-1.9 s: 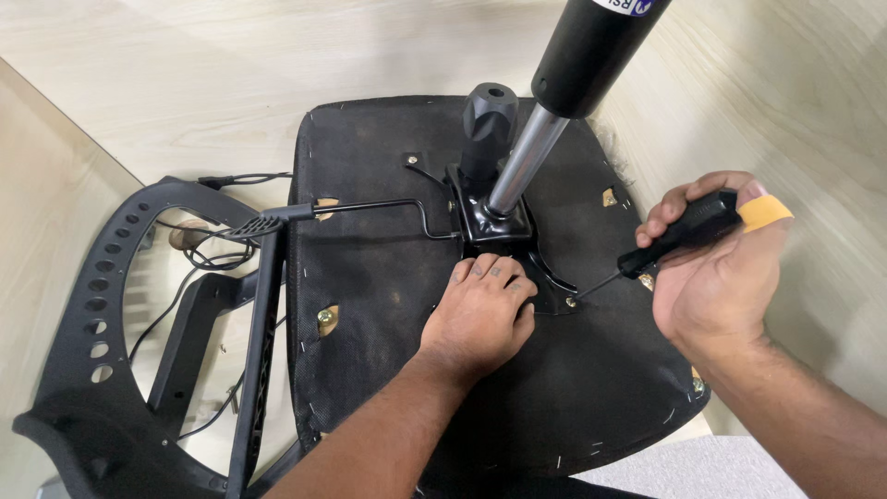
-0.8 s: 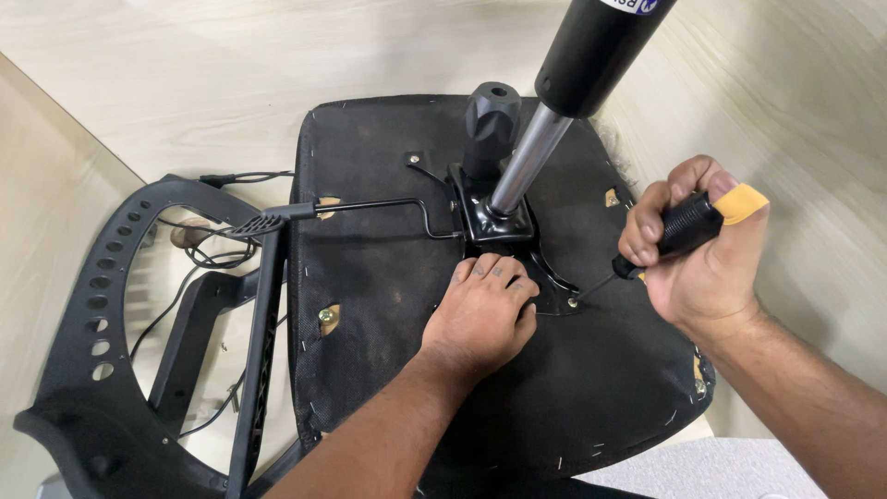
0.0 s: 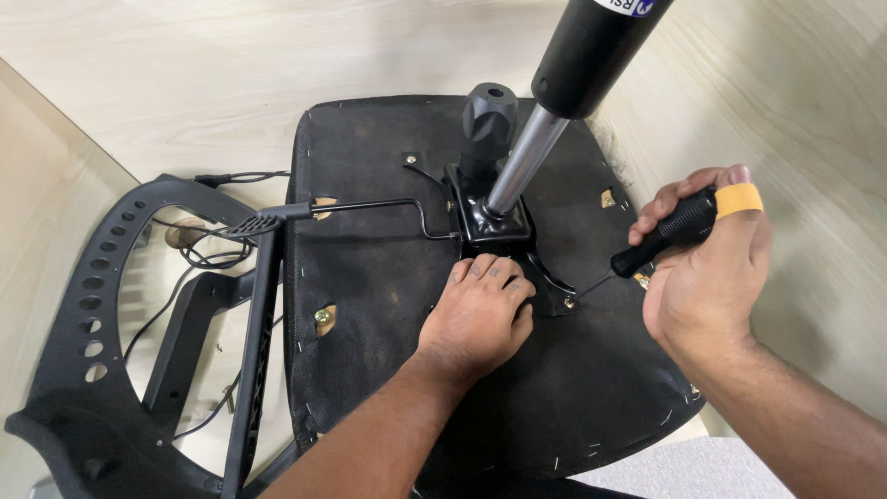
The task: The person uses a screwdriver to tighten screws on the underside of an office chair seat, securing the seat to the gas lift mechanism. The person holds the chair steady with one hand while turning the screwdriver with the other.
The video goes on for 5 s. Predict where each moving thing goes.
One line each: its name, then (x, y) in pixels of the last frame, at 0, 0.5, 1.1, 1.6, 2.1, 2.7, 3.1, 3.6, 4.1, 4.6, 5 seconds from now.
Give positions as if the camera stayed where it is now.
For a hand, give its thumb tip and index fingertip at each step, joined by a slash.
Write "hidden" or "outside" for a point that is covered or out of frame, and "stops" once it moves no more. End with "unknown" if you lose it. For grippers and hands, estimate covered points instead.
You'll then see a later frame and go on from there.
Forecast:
black-handled screwdriver: (663, 237) (652, 254) (642, 254) (649, 246) (644, 242) (644, 243) (646, 245) (646, 244) (651, 250) stops
right hand: (753, 170)/(691, 200) (690, 166)/(669, 223) (655, 182)/(650, 232) (693, 189)/(668, 218) (693, 179)/(664, 209) (692, 178)/(675, 202) (690, 180)/(674, 204) (685, 179)/(666, 205) (693, 185)/(674, 206) (706, 188)/(690, 211) (718, 193)/(673, 233)

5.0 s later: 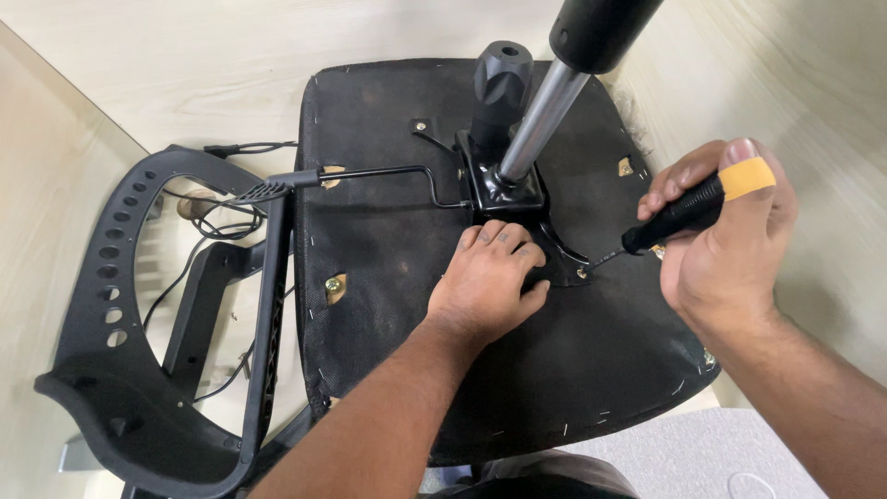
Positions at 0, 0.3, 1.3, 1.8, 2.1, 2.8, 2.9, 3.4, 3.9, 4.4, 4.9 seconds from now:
black-handled screwdriver: (672, 219) (675, 216) (683, 206) (672, 213) (665, 212) (661, 207) (659, 206) (665, 210) (669, 206) (672, 208) (664, 200)
right hand: (747, 153)/(695, 198) (751, 150)/(716, 173) (768, 138)/(722, 164) (753, 149)/(689, 177) (731, 150)/(708, 169) (724, 146)/(691, 167) (725, 146)/(681, 166) (718, 149)/(706, 168) (731, 147)/(695, 165) (741, 148)/(708, 157) (733, 142)/(689, 160)

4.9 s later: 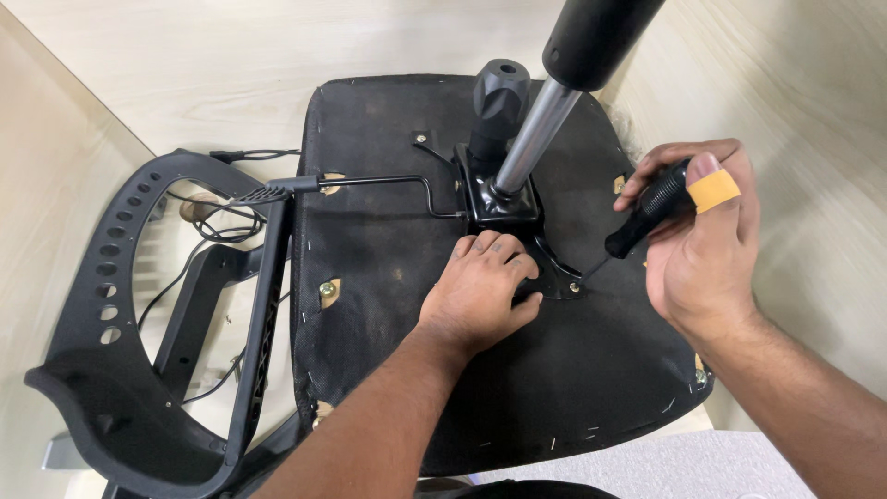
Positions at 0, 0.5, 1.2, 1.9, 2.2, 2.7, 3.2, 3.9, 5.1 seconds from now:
right hand: (712, 157)/(673, 174) (721, 152)/(673, 150) (726, 148)/(676, 164) (710, 165)/(661, 182) (700, 157)/(648, 179) (708, 164)/(678, 167) (710, 146)/(661, 153) (700, 154)/(684, 167) (709, 163)/(682, 163)

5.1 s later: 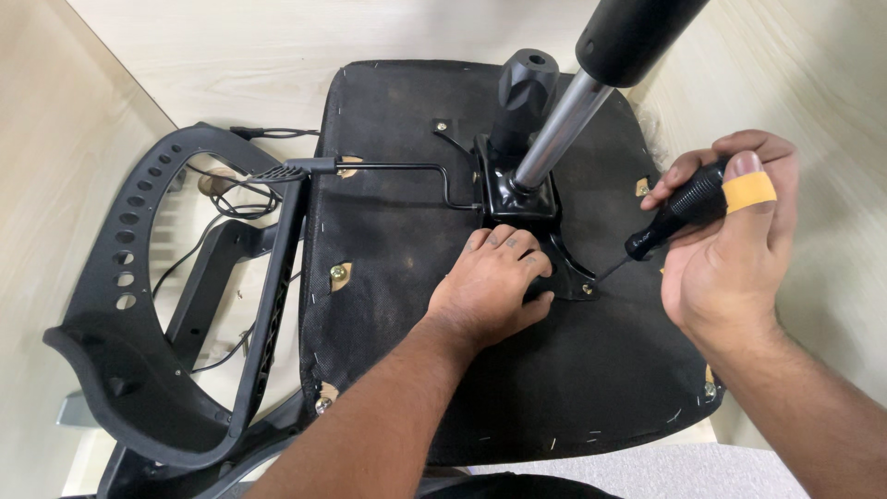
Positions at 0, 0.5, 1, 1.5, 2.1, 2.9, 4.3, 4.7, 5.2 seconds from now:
black-handled screwdriver: (672, 215) (662, 213) (668, 214) (663, 208) (667, 215) (672, 210) (668, 219) (684, 226) (670, 237)
right hand: (747, 164)/(718, 163) (734, 156)/(680, 161) (717, 159)/(699, 162) (723, 146)/(686, 157) (723, 155)/(688, 168) (743, 151)/(708, 154) (725, 175)/(706, 176) (757, 193)/(742, 177) (682, 210)/(709, 189)

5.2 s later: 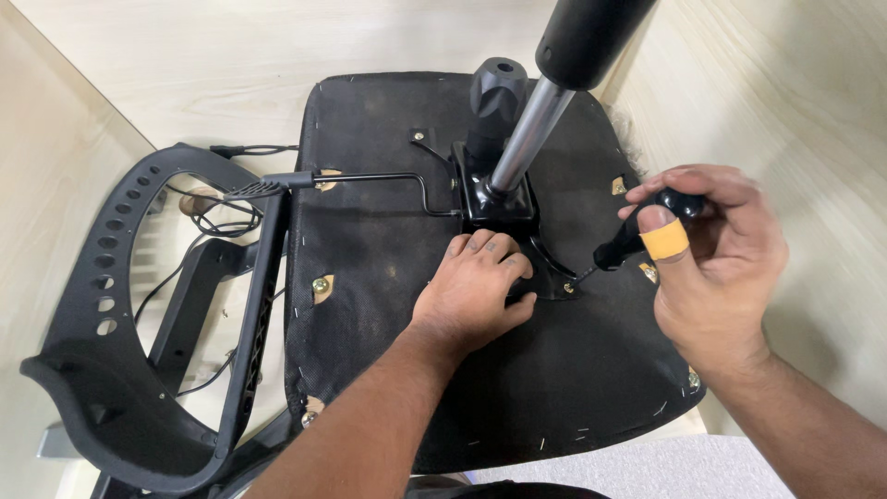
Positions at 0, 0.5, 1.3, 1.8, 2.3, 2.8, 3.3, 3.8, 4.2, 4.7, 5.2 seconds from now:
black-handled screwdriver: (639, 234) (640, 231) (637, 228) (636, 226) (640, 225) (638, 223) (643, 225) (643, 222) (644, 220) (643, 225) (645, 217)
right hand: (648, 209)/(672, 187) (670, 212)/(676, 180) (662, 208)/(685, 176) (646, 215)/(671, 177) (645, 219)/(682, 174) (656, 213)/(674, 172) (652, 215)/(684, 178) (672, 207)/(688, 167) (645, 212)/(685, 171) (644, 216)/(683, 174) (668, 196)/(677, 152)

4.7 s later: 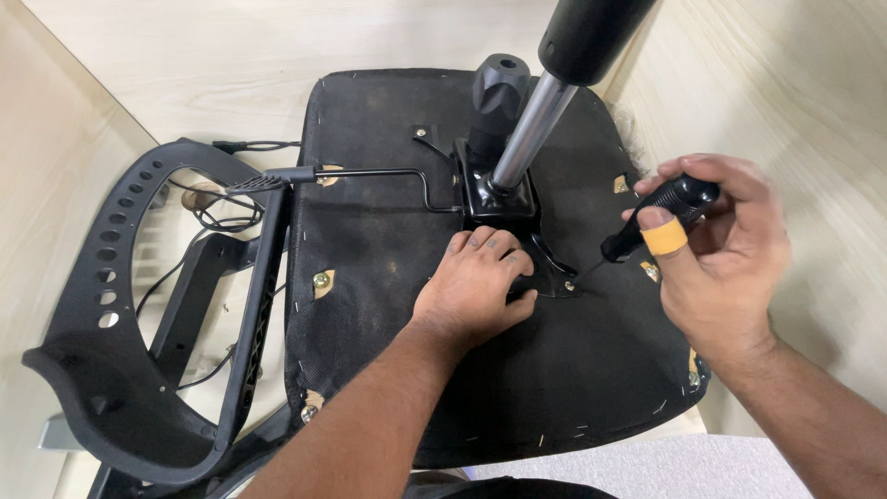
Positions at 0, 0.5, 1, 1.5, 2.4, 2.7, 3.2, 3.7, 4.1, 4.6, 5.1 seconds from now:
black-handled screwdriver: (646, 222) (648, 213) (635, 202) (649, 201) (669, 197) (666, 199) (659, 208) (662, 205) stops
right hand: (648, 213)/(687, 170) (672, 193)/(682, 148) (630, 196)/(657, 128) (640, 183)/(691, 136) (685, 188)/(729, 127) (685, 165)/(725, 121) (684, 177)/(732, 140) (671, 182)/(740, 141) (683, 184)/(725, 135) (676, 180)/(730, 131) (696, 185)/(726, 130)

